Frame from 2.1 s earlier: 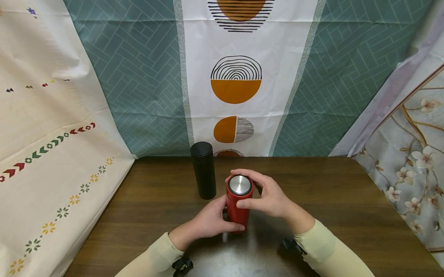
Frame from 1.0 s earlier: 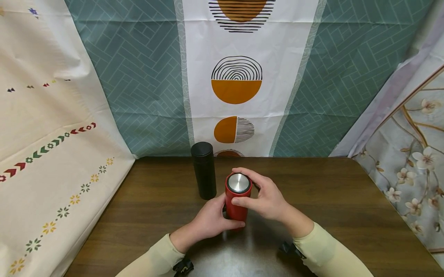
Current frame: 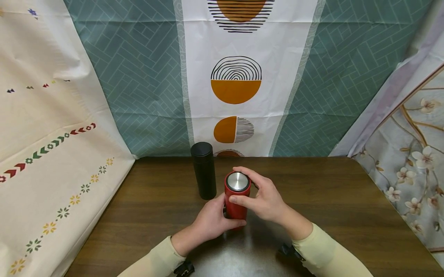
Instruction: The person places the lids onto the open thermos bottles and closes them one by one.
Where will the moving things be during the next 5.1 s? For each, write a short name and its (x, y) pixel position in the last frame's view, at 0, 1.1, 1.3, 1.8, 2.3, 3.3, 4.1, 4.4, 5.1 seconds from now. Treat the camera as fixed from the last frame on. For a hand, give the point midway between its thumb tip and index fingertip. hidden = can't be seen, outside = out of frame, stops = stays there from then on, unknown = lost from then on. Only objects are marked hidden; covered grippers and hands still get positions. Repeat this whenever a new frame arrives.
red thermos bottle: (236, 212) (244, 205) (247, 200) (252, 191) (256, 186) (260, 179) stops
red thermos lid with silver top: (237, 184) (247, 176) (250, 172) (256, 164) (258, 159) (264, 155) stops
left hand: (241, 210) (248, 204) (250, 200) (254, 192) (258, 187) (261, 181) (262, 181) (262, 180) (257, 184)
right hand: (230, 184) (240, 177) (243, 172) (249, 164) (252, 159) (257, 154) stops

